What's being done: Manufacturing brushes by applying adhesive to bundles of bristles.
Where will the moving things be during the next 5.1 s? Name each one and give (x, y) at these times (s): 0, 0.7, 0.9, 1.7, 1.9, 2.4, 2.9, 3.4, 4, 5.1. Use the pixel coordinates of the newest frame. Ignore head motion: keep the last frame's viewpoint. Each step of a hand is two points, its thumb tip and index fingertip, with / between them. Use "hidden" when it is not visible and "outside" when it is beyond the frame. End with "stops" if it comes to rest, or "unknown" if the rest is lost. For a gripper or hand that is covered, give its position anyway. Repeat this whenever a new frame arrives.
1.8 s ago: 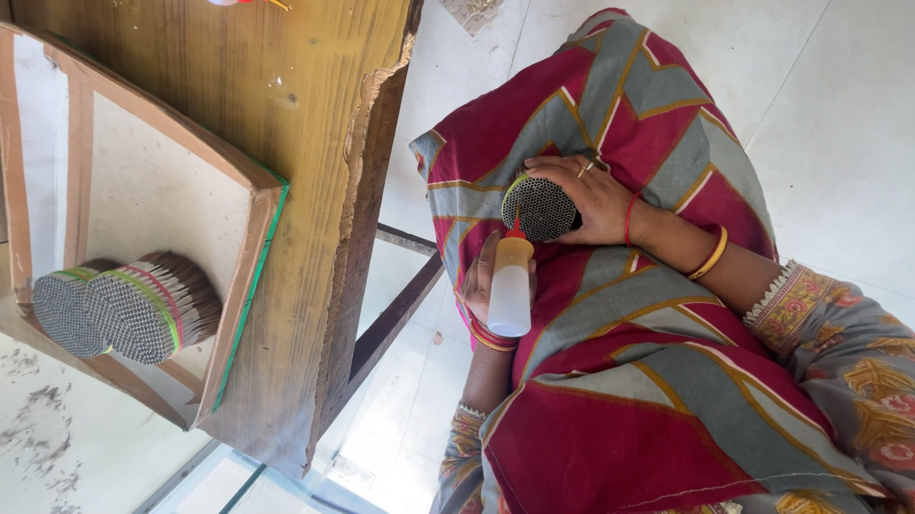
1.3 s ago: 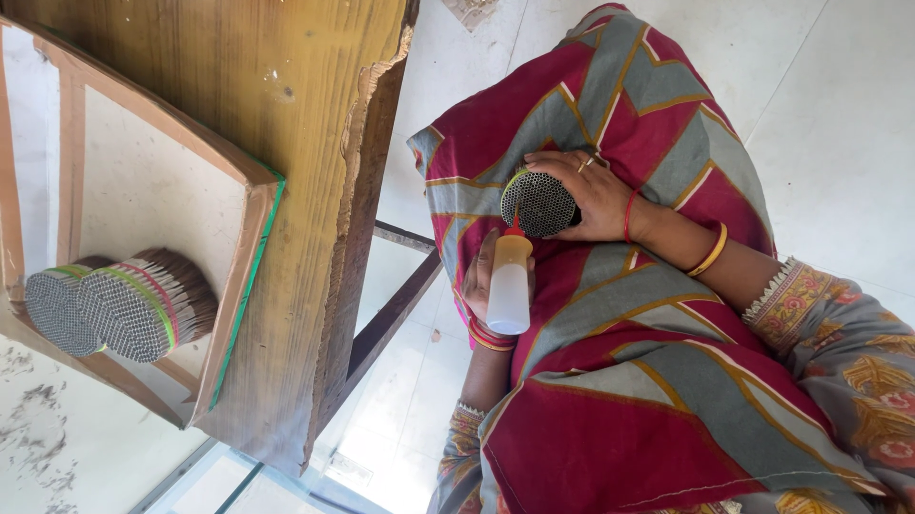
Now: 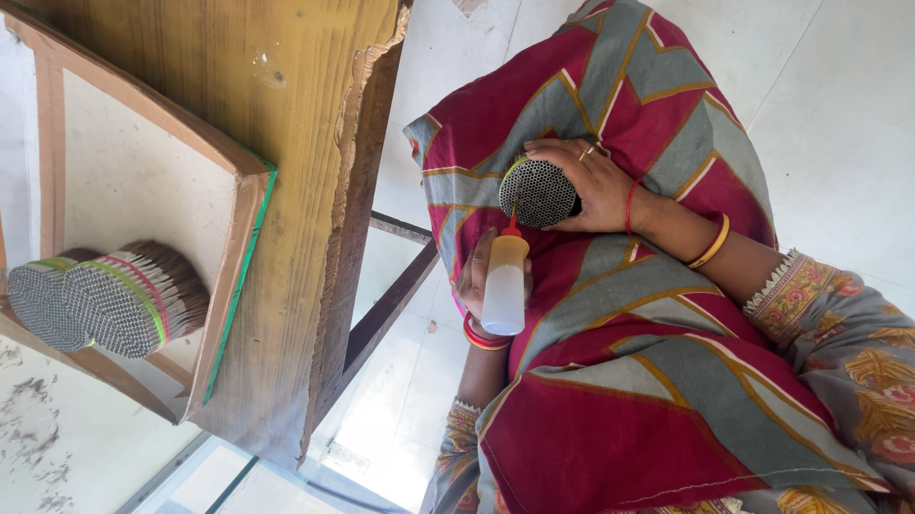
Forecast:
plastic glue bottle with red nozzle: (505, 278) (505, 279) (485, 285) (508, 276) (510, 280) (509, 278) (508, 280) (502, 282) (509, 259) (512, 259)
left hand: (529, 252)/(496, 234) (528, 254)/(493, 232) (509, 265)/(481, 239) (532, 253)/(492, 230) (533, 255)/(496, 236) (532, 254)/(492, 232) (530, 254)/(488, 233) (525, 258)/(490, 239) (530, 232)/(490, 208) (535, 233)/(490, 213)

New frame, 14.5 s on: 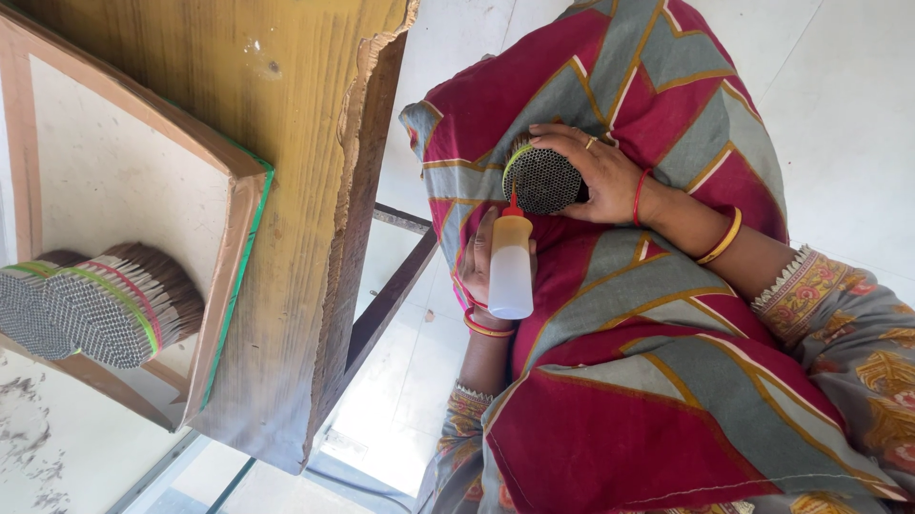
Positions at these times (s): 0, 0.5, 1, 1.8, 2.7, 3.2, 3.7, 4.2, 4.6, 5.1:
left hand: (534, 236)/(489, 217) (533, 238)/(491, 216) (532, 237)/(495, 219) (531, 245)/(493, 224) (530, 247)/(491, 228) (529, 248)/(488, 229) (527, 245)/(492, 227) (525, 247)/(487, 229) (523, 252)/(484, 231) (523, 245)/(497, 224)

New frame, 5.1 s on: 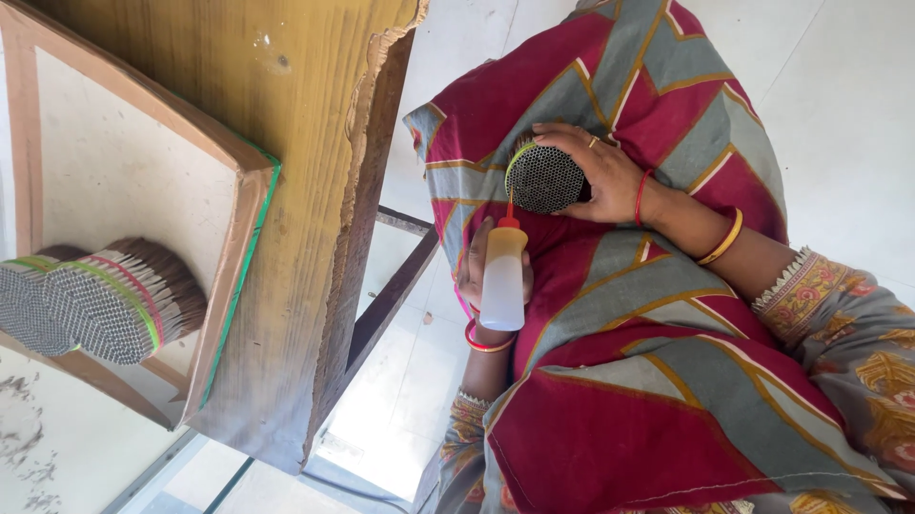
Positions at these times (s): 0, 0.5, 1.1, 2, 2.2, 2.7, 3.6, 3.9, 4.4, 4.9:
plastic glue bottle with red nozzle: (503, 274) (508, 254) (511, 255) (512, 259) (511, 261) (511, 262) (511, 264) (509, 268) (499, 273) (510, 257)
left hand: (527, 247)/(501, 226) (530, 229)/(491, 206) (533, 228)/(490, 209) (532, 231)/(494, 214) (535, 235)/(494, 217) (532, 237)/(492, 218) (531, 239)/(491, 220) (531, 244)/(494, 222) (521, 247)/(500, 229) (531, 231)/(500, 215)

